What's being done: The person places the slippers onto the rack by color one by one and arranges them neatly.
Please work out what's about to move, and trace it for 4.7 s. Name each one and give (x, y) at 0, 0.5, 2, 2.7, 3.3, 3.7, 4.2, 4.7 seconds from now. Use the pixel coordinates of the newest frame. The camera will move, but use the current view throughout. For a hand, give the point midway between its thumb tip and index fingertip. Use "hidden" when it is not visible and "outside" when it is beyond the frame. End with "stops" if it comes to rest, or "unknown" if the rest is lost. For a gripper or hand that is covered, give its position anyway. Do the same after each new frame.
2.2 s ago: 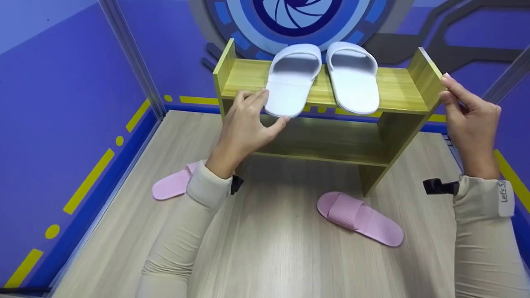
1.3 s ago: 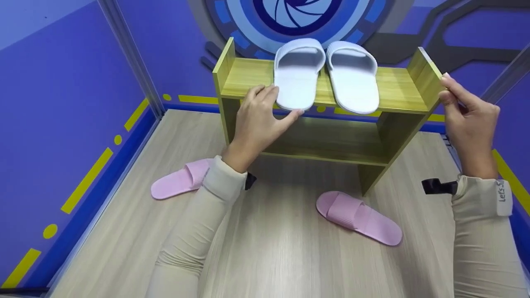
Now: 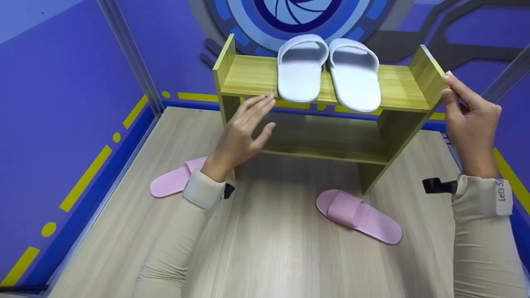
left hand: (277, 116) (256, 145) (195, 174) (185, 184) (183, 186) (180, 186) (176, 188) (175, 190)

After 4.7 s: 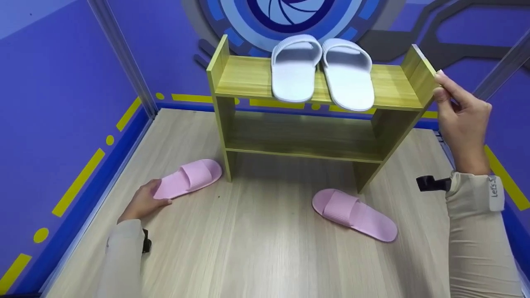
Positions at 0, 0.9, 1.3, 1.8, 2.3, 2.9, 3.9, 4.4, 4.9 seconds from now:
pink slipper: (187, 180) (188, 190) (190, 191) (194, 194) (203, 194) (217, 190) (236, 188) (245, 180) (254, 172)
left hand: (170, 193) (171, 198) (174, 200) (178, 199) (186, 198) (197, 195) (214, 191) (220, 185) (228, 179)

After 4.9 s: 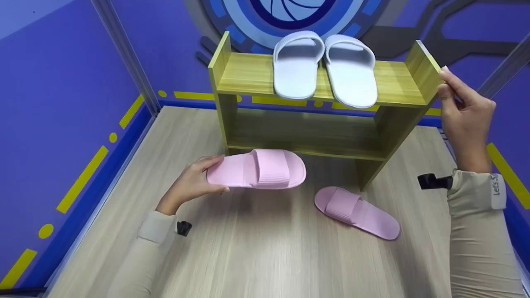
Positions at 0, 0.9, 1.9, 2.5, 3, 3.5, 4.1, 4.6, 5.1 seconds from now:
pink slipper: (256, 170) (264, 150) (269, 152) (269, 153) (271, 149) (276, 142) stops
left hand: (230, 176) (242, 162) (247, 163) (249, 165) (252, 161) (261, 158) (264, 160) stops

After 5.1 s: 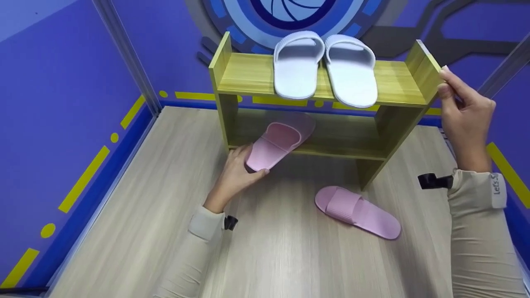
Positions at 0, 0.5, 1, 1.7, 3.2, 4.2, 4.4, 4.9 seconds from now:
pink slipper: (279, 142) (279, 142) (279, 140) (279, 139) (281, 136) (285, 131) stops
left hand: (265, 161) (264, 163) (267, 162) (269, 161) (272, 161) (280, 156) stops

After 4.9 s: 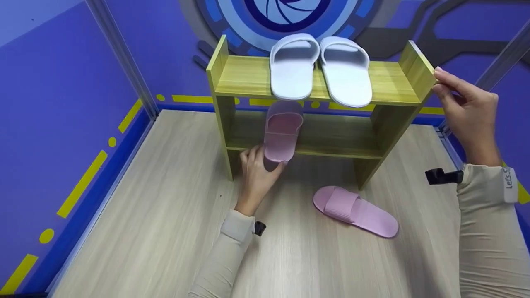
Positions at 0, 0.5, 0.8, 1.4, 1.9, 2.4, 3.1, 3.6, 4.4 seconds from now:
left hand: (279, 157) (278, 157) (278, 157) (278, 158) (278, 158) (272, 153) (249, 128) (222, 105) (214, 75)
right hand: (435, 83) (436, 84) (436, 84) (436, 84) (436, 84) (436, 83) (436, 84) (437, 84) (432, 116)

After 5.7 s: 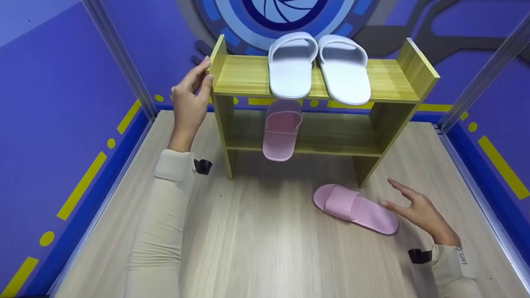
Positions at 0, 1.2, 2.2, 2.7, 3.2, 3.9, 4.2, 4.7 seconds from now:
pink slipper: (355, 209) (355, 209) (355, 207) (355, 208) (354, 209) (354, 207) (355, 204) (355, 198)
right hand: (388, 195) (374, 218) (374, 219) (375, 220) (375, 221) (377, 218) (378, 216) (379, 210)

